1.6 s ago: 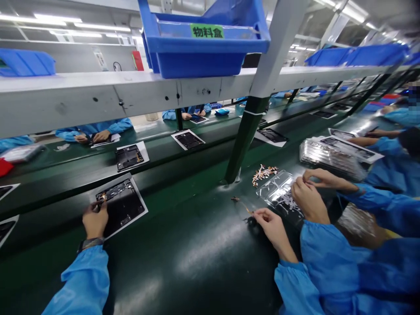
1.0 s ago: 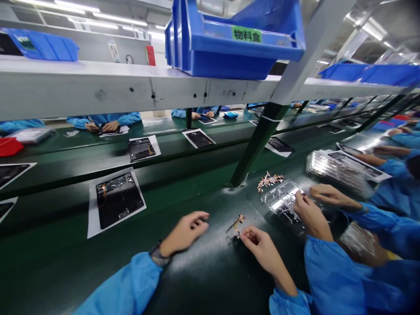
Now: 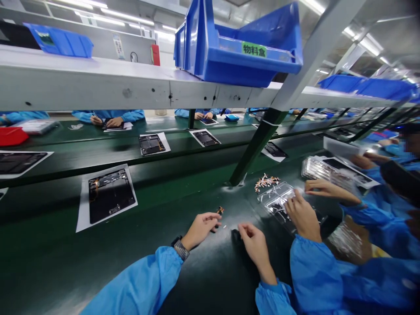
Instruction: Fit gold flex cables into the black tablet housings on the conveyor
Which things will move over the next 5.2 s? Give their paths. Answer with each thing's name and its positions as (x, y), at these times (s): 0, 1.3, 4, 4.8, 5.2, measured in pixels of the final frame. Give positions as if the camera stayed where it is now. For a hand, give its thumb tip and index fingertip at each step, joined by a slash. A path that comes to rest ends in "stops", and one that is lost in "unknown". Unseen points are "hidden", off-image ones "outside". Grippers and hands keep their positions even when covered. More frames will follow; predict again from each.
black tablet housing on white sheet: hidden hidden hidden (147, 190) (183, 270)
gold flex cable: (218, 220) (188, 249) hidden hidden hidden
left hand: (221, 219)/(221, 218) (179, 261)/(185, 259) unknown
right hand: (235, 227)/(235, 232) (199, 252)/(195, 246) unknown

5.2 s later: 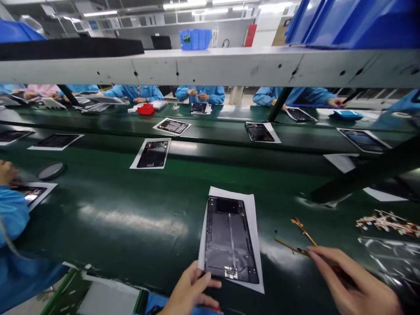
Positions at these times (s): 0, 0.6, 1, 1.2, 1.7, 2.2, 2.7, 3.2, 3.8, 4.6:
gold flex cable: hidden (220, 222) (215, 214) (217, 214) (217, 216) (216, 216) (215, 218) stops
left hand: (209, 269)/(210, 264) (218, 238)/(218, 215) (211, 228)/(212, 233) (214, 230)/(216, 233) (215, 229)/(218, 229) (215, 228)/(219, 228) (217, 231)/(220, 230) (216, 233)/(220, 230) (219, 239)/(220, 229) (211, 244)/(217, 231)

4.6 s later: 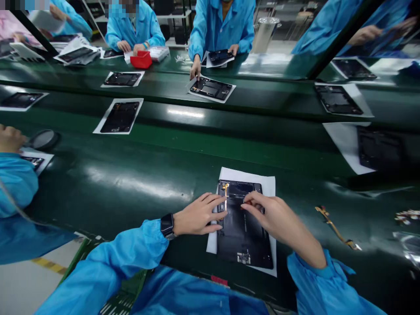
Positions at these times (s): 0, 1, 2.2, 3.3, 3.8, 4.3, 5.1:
black tablet housing on white sheet: (243, 224) (243, 224) (243, 224) (242, 222) (216, 182) (184, 124) (184, 124)
black tablet housing on white sheet: (388, 151) (388, 151) (388, 151) (388, 151) (388, 151) (388, 151) (307, 151)
gold flex cable: (226, 201) (226, 200) (226, 200) (224, 206) (206, 169) (175, 117) (175, 117)
gold flex cable: (335, 229) (335, 229) (335, 229) (335, 229) (320, 209) (313, 223) (358, 220)
left hand: (221, 227)/(227, 214) (216, 224)/(223, 207) (220, 233)/(224, 201) (234, 184)/(236, 174) (228, 148)/(229, 149) (263, 126)/(260, 125) (285, 166)/(288, 168)
right hand: (244, 204)/(244, 204) (231, 219)/(224, 219) (225, 220)/(218, 218) (275, 203)/(268, 202) (326, 204)/(322, 203) (318, 203)/(315, 204) (366, 227)/(351, 222)

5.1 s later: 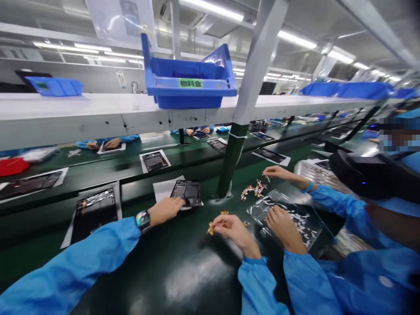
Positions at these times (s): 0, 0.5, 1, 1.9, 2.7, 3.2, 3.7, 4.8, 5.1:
black tablet housing on white sheet: (186, 193) (156, 304) (162, 296) outside outside outside (154, 305) outside outside
gold flex cable: (213, 227) (196, 291) outside outside (136, 266) (176, 285) (186, 264) (148, 299) (149, 299)
left hand: (177, 211)/(181, 211) outside (162, 236)/(162, 240) (148, 255)/(152, 250) (124, 273)/(130, 265) (146, 248)/(144, 251) outside outside outside
right hand: (215, 229)/(215, 230) (208, 267)/(212, 268) (197, 309)/(203, 305) (167, 311)/(170, 309) (139, 260)/(146, 257) (189, 270)/(194, 269) (196, 253)/(201, 249) (150, 275)/(150, 282) (152, 271)/(149, 278)

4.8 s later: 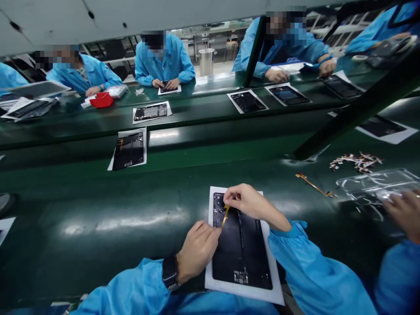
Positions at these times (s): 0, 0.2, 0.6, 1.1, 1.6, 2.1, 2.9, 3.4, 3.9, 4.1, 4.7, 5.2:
gold flex cable: (225, 216) (222, 215) (220, 213) (220, 212) stops
left hand: (216, 236)/(224, 233) (217, 235)/(222, 231) (217, 230)/(223, 226) (217, 229)/(223, 225) (217, 229)/(223, 224) (219, 228)/(223, 224) (218, 225)/(222, 223) (219, 227)/(223, 224) (220, 229)/(224, 226) (220, 230)/(224, 226) (223, 231)/(225, 226) (221, 235)/(224, 221)
right hand: (226, 201)/(226, 206) (222, 199)/(220, 203) (219, 197)/(218, 199) (219, 197)/(219, 198) (219, 196)/(222, 196) (221, 198)/(223, 196) (222, 199)/(221, 194) (224, 198)/(226, 195) (223, 199)/(225, 195) (222, 198)/(225, 194) (232, 192)/(228, 192) (239, 223)/(245, 227)

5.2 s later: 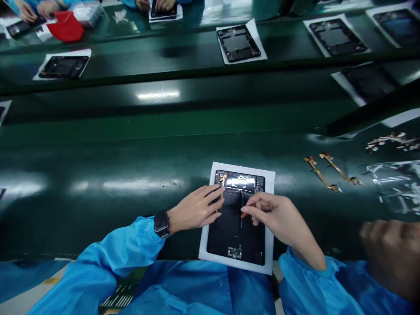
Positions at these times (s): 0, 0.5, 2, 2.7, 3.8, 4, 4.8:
gold flex cable: (222, 188) (221, 193) (218, 199) stops
right hand: (243, 207)/(247, 210) (236, 212)/(235, 210) (225, 219)/(221, 212) (219, 215)/(211, 212) (233, 204)/(230, 205) (219, 215)/(220, 215) (219, 216)/(218, 216)

